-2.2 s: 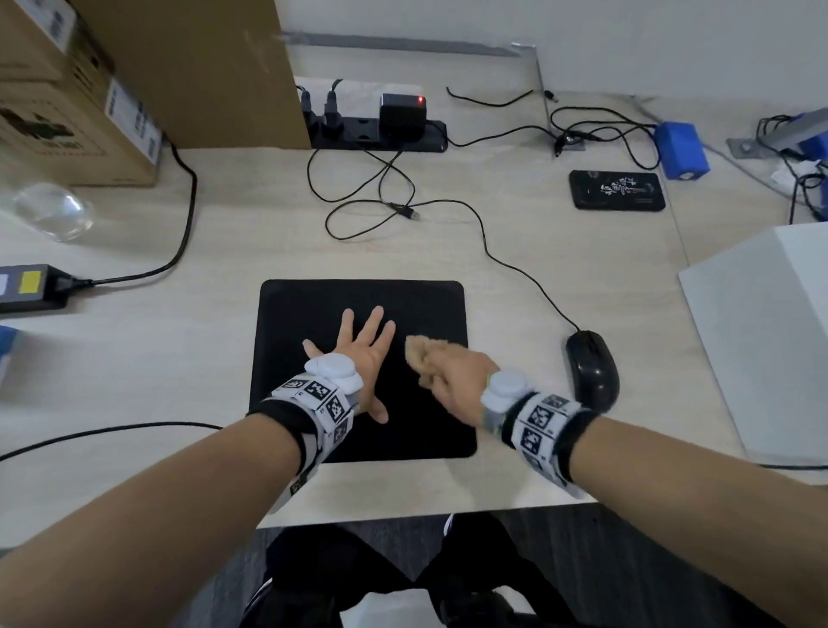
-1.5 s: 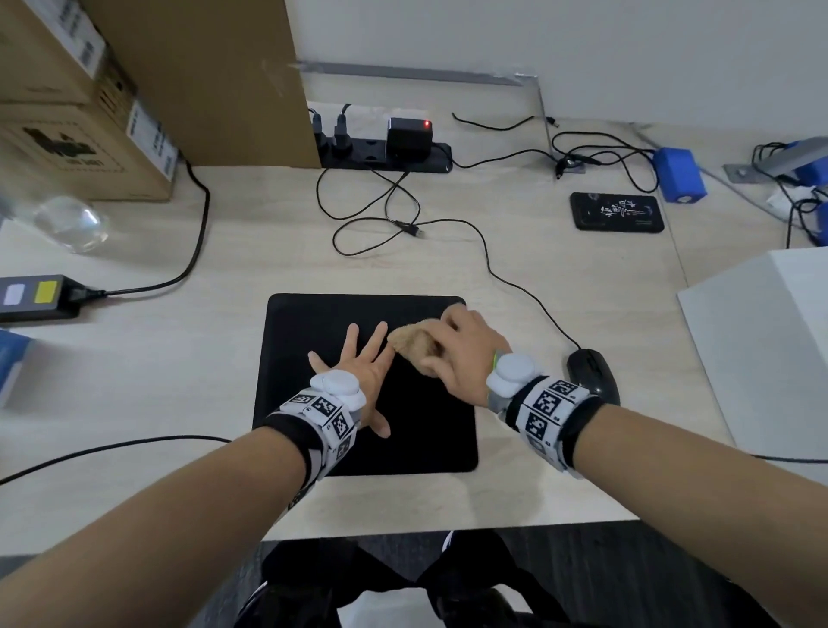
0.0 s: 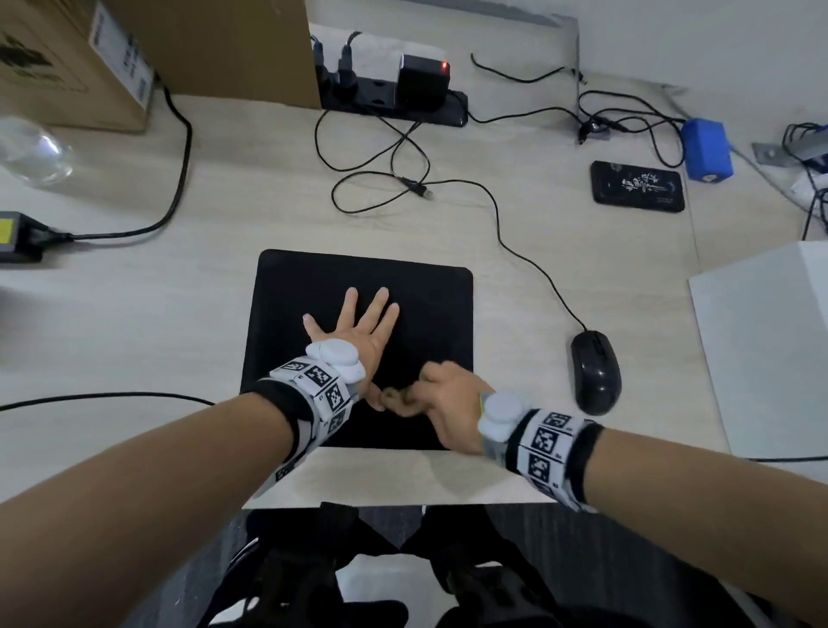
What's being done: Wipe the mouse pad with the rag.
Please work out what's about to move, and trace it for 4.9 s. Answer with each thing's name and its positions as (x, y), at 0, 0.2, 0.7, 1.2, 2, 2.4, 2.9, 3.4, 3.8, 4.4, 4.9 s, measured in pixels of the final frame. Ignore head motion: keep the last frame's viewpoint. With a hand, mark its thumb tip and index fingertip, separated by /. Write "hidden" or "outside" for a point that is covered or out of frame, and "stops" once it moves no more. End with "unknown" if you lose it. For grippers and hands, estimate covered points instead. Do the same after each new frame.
tan rag: (401, 400) (410, 272) (404, 401) (428, 295) (423, 322) (427, 289) (428, 442) (430, 303) (434, 336) (417, 403) (245, 263)
left hand: (379, 412)/(389, 310) (378, 413)/(390, 307) (380, 412)/(390, 310) (380, 413)/(389, 308) (380, 414)/(390, 310) (380, 414)/(390, 310) (380, 413)/(391, 309) (380, 412)/(392, 308) (381, 412)/(393, 307) (383, 412)/(394, 309) (294, 401)/(292, 310)
right hand: (436, 404)/(415, 401) (434, 279)/(422, 272) (431, 418)/(420, 408) (447, 324)/(434, 308) (453, 346)/(435, 338) (458, 302)/(441, 291) (466, 442)/(440, 437) (457, 334)/(439, 319) (466, 335)/(446, 331) (447, 396)/(427, 389) (269, 272)/(267, 272)

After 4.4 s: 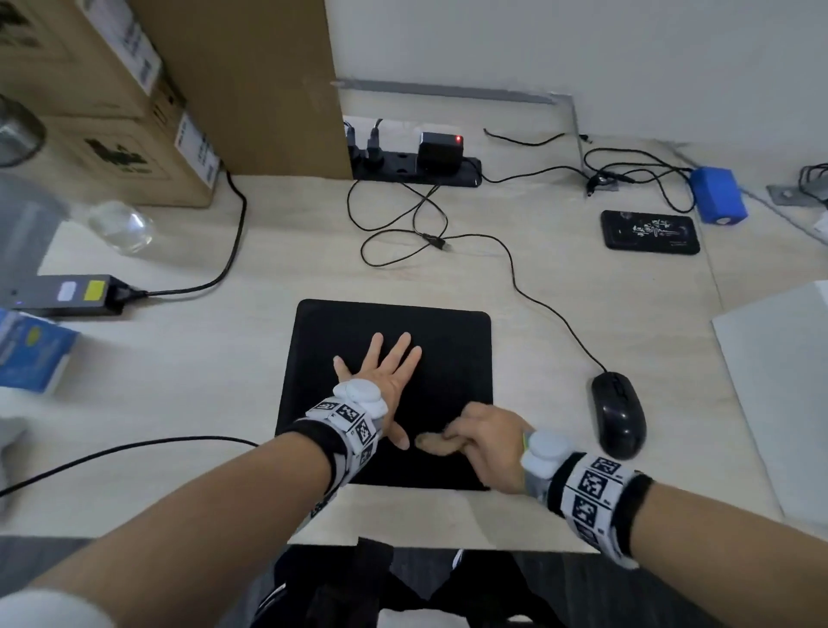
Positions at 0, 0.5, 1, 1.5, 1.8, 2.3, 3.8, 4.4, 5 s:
tan rag: (437, 443) (284, 313) (293, 300) (422, 435) (441, 324) (390, 359) (555, 420) (429, 357) (323, 421)
black Lenovo mouse pad: (389, 394) (389, 394) (389, 394) (389, 394) (389, 394) (387, 394) (423, 383) stops
left hand: (405, 451)/(416, 352) (322, 440)/(323, 354) (318, 440)/(321, 356) (322, 440)/(323, 354) (321, 442)/(309, 350) (316, 413)/(279, 370) (324, 365)/(337, 370) (331, 425)/(320, 358) (322, 458)/(311, 355)
right hand: (466, 437)/(446, 429) (304, 321)/(303, 321) (317, 309)/(310, 308) (450, 434)/(429, 428) (450, 347)/(438, 338) (402, 365)/(406, 372) (538, 378)/(540, 393) (408, 363)/(425, 355) (345, 425)/(344, 419)

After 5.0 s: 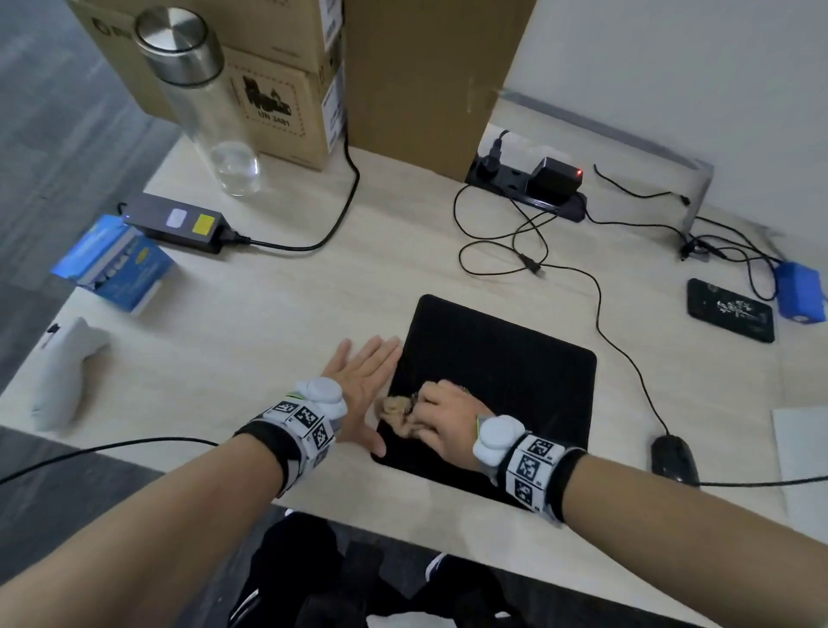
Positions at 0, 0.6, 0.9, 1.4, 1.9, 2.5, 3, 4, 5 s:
tan rag: (397, 413) (388, 447) (400, 378) (389, 419) (441, 302) (435, 406) (449, 386) (475, 474) (486, 481)
left hand: (388, 448)/(398, 345) (380, 444)/(395, 343) (378, 452)/(395, 343) (378, 440)/(395, 343) (379, 452)/(395, 344) (401, 457)/(432, 356) (403, 458)/(433, 357) (431, 463)/(454, 364) (465, 482)/(486, 381)
right hand: (417, 422)/(418, 416) (419, 462)/(412, 465) (415, 392)/(412, 387) (404, 445)/(408, 446) (454, 321)/(455, 311) (467, 422)/(456, 419) (468, 424)/(457, 413) (501, 494)/(495, 486) (516, 494)/(502, 486)

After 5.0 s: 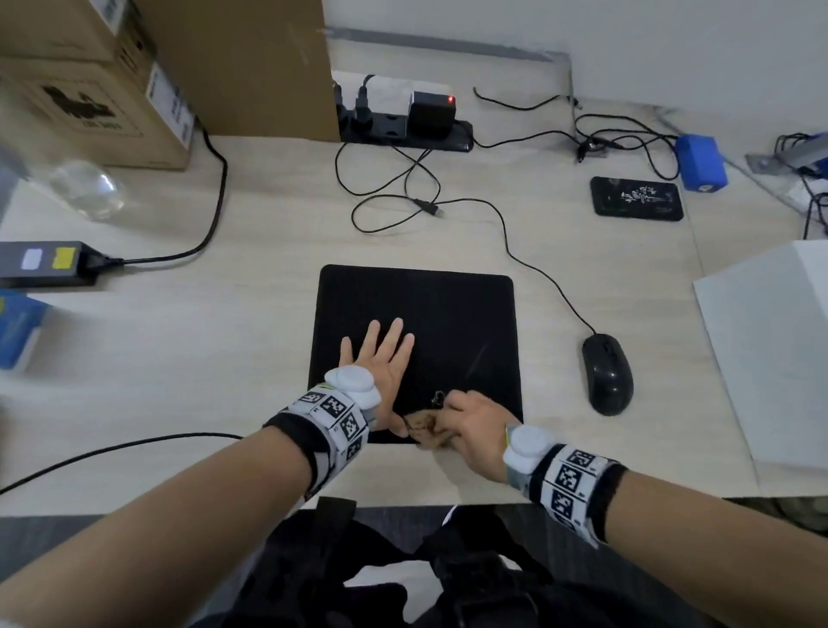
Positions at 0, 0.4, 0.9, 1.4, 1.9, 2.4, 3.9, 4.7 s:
tan rag: (426, 427) (450, 270) (448, 429) (462, 289) (476, 369) (475, 367) (488, 279) (458, 320)
left hand: (404, 434)/(404, 333) (406, 434)/(405, 335) (407, 436)/(405, 336) (407, 435)/(405, 337) (424, 427)/(430, 335) (427, 425)/(432, 333) stops
right hand: (456, 432)/(441, 428) (468, 289)/(458, 277) (483, 434)/(473, 436) (473, 320)/(458, 303) (505, 383)/(491, 382) (500, 395)/(488, 390) (512, 304)/(497, 288) (488, 347)/(465, 329)

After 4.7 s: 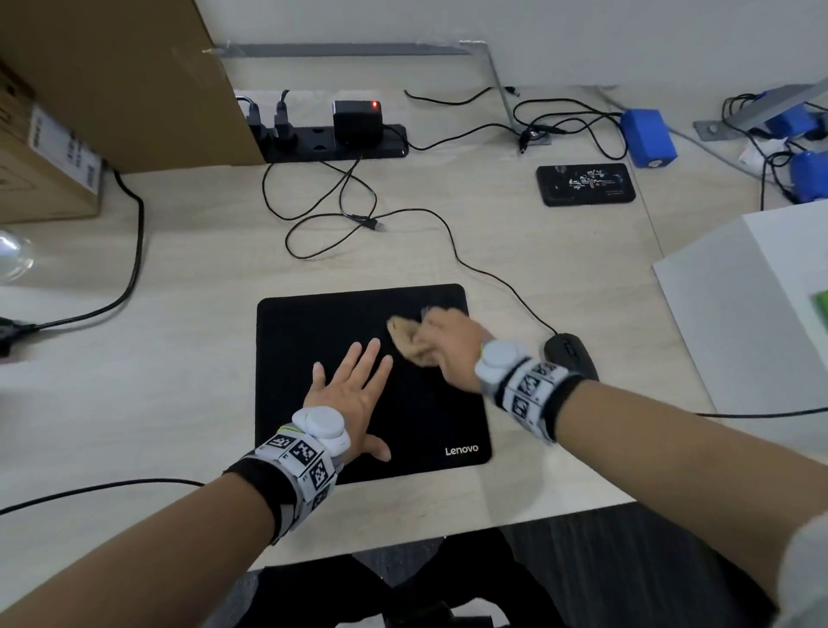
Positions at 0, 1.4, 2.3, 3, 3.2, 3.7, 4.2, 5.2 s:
tan rag: (410, 339) (354, 387) (327, 424) (276, 366) (281, 492) (257, 307) (294, 475) (487, 350)
black Lenovo mouse pad: (369, 383) (369, 383) (369, 383) (369, 383) (369, 383) (369, 383) (369, 383) (397, 390)
left hand: (389, 454)/(387, 356) (319, 460)/(318, 365) (272, 455)/(255, 382) (280, 500)/(246, 378) (281, 493)/(243, 377) (280, 499)/(233, 375) (286, 484)/(242, 374) (311, 389)/(310, 356)
right hand: (446, 362)/(418, 347) (378, 403)/(341, 387) (363, 441)/(346, 441) (304, 379)/(283, 370) (318, 499)/(299, 502) (283, 320)/(268, 309) (333, 490)/(303, 481) (487, 365)/(490, 355)

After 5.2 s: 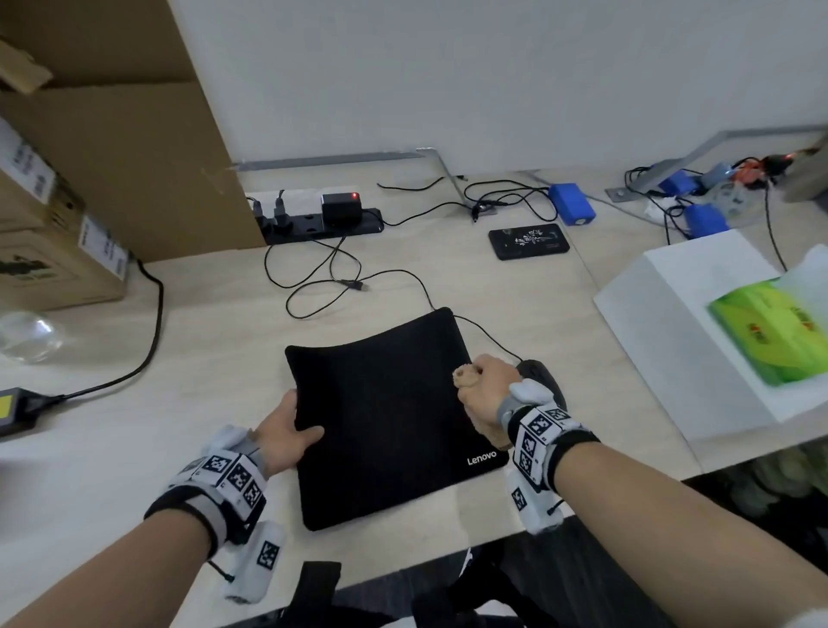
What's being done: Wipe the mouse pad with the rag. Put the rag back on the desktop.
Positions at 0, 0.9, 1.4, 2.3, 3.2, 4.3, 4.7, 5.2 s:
tan rag: (466, 378) (459, 395) (498, 390) (470, 358) (434, 366) (336, 386) (336, 373) (347, 370)
black Lenovo mouse pad: (392, 422) (404, 425) (405, 421) (473, 416) stops
black wired mouse: (543, 386) (443, 390) (446, 399) hidden hidden hidden hidden hidden
left hand: (316, 428)/(313, 399) (329, 421)/(331, 417) (324, 423)/(329, 422) (338, 323)/(303, 284) (326, 342)/(337, 302) (322, 380)/(314, 373) (331, 376)/(327, 350) (335, 376)/(317, 329)
right hand: (467, 391)/(469, 383) (444, 399)/(463, 388) (492, 399)/(501, 401) (457, 361)/(464, 351) (417, 361)/(426, 352) (345, 370)/(347, 345) (355, 364)/(364, 353) (361, 357)/(354, 353)

